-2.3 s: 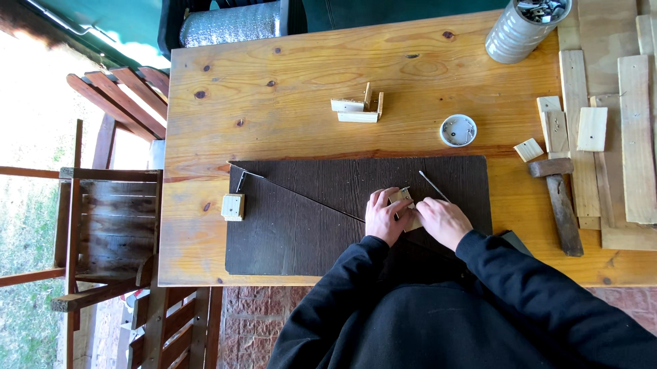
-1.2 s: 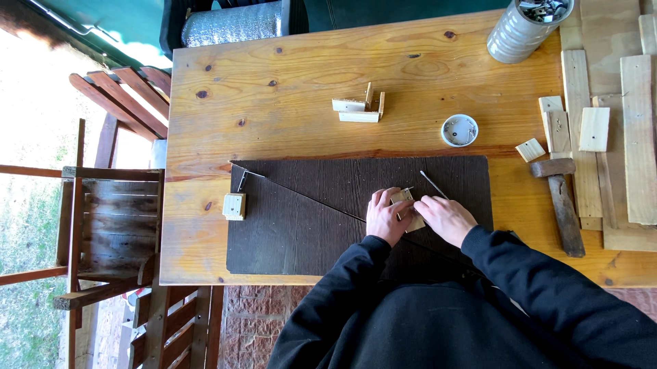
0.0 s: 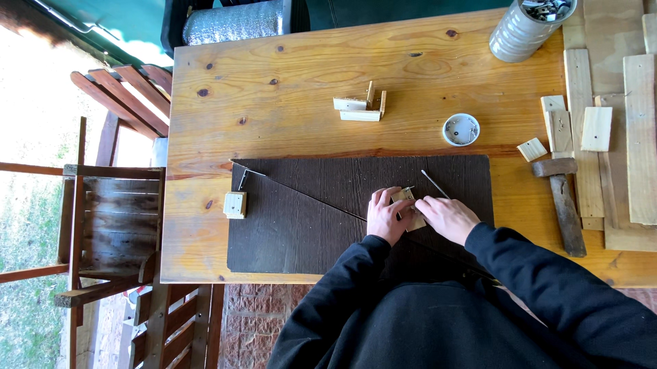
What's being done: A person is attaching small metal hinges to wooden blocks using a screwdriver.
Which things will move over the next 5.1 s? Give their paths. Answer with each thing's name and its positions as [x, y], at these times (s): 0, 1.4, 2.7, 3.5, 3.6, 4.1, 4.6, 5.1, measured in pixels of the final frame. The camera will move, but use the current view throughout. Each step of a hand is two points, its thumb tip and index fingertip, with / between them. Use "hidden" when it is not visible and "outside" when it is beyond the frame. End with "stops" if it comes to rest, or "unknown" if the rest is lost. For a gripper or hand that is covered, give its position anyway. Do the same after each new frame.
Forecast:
screwdriver with black and green handle: [442, 192] [442, 192] [442, 192] [466, 193] [471, 194] [463, 212] [459, 210] [443, 211]
right hand: [426, 213]/[422, 210] [422, 209]/[419, 209] [423, 212]/[421, 212] [474, 207]/[471, 198] [482, 206]/[475, 190] [470, 218]/[464, 209] [466, 216]/[461, 210] [454, 215]/[452, 212]

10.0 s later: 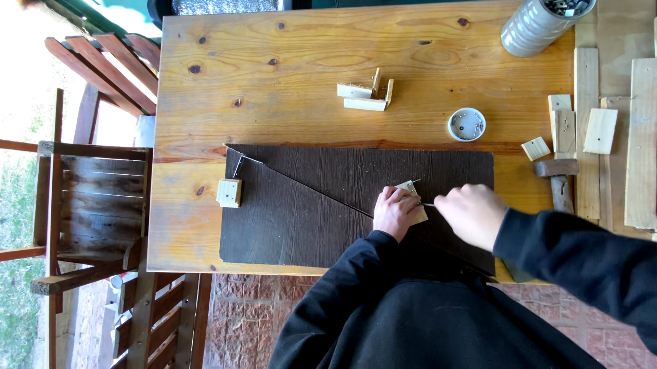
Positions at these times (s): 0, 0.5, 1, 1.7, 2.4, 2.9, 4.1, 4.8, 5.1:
screwdriver with black and green handle: [438, 206] [443, 206] [444, 199] [454, 202] [443, 210] [448, 204] [444, 204] [455, 208] [455, 209]
right hand: [451, 207]/[450, 208] [459, 212]/[461, 216] [452, 200]/[461, 205] [471, 208]/[466, 206] [459, 225]/[462, 228] [464, 211]/[459, 211] [460, 211]/[465, 213] [465, 211]/[460, 210] [460, 216]/[457, 213]

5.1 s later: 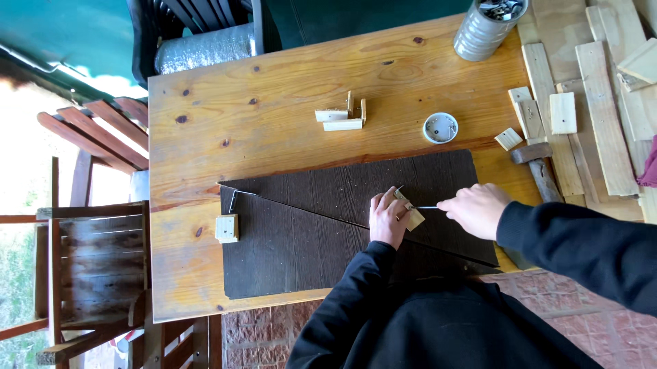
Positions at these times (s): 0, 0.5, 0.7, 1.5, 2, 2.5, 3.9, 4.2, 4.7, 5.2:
wooden block with metal hinge: [408, 211] [406, 213] [405, 213] [386, 208] [386, 207] [389, 204] [386, 193] [387, 194] [393, 191] [382, 202]
screwdriver with black and green handle: [443, 207] [463, 199] [445, 201] [446, 195] stops
small square wooden block with holes: [225, 228] [225, 228] [225, 228] [225, 228] [224, 222] [234, 222] [407, 223] [416, 217] [409, 229] [410, 218]
left hand: [409, 212]/[406, 202] [410, 217]/[392, 201] [406, 212]/[389, 191] [379, 211]/[370, 204] [230, 225]/[206, 220] [235, 223]/[224, 219] [369, 217]/[372, 210] [390, 225]/[389, 222] [396, 216]/[393, 216] [398, 226]/[400, 222]
right hand: [450, 212]/[446, 211] [473, 210]/[468, 201] [454, 213]/[448, 202] [401, 211]/[392, 208] [397, 206]/[389, 201] [397, 205]/[388, 205] [417, 219]/[413, 205] [425, 220]/[422, 203] [419, 229]/[414, 218] [410, 216]/[412, 206]

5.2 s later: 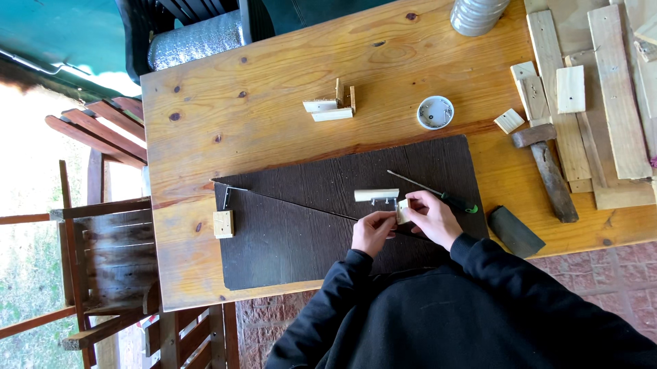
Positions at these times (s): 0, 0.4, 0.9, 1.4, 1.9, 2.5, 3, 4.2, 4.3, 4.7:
wooden block with metal hinge: [377, 195] [377, 207] [373, 198] [371, 195] [382, 196] [388, 196] [391, 195] [391, 191] stops
small square wooden block with holes: [404, 211] [404, 210] [404, 207] [397, 207] [398, 204] [396, 204] [396, 205] [393, 204] stops
left hand: [393, 219]/[396, 215] [394, 227]/[401, 219] [361, 207]/[362, 202] [369, 196]/[369, 188] [389, 195]/[388, 187] [368, 202]/[373, 193] [378, 208]/[378, 195] [388, 214]/[384, 201] stops
right hand: [403, 211]/[406, 198] [397, 217]/[398, 198] [402, 209]/[403, 199] [410, 209]/[402, 192] [399, 213]/[400, 211] [398, 215]/[397, 212] stops

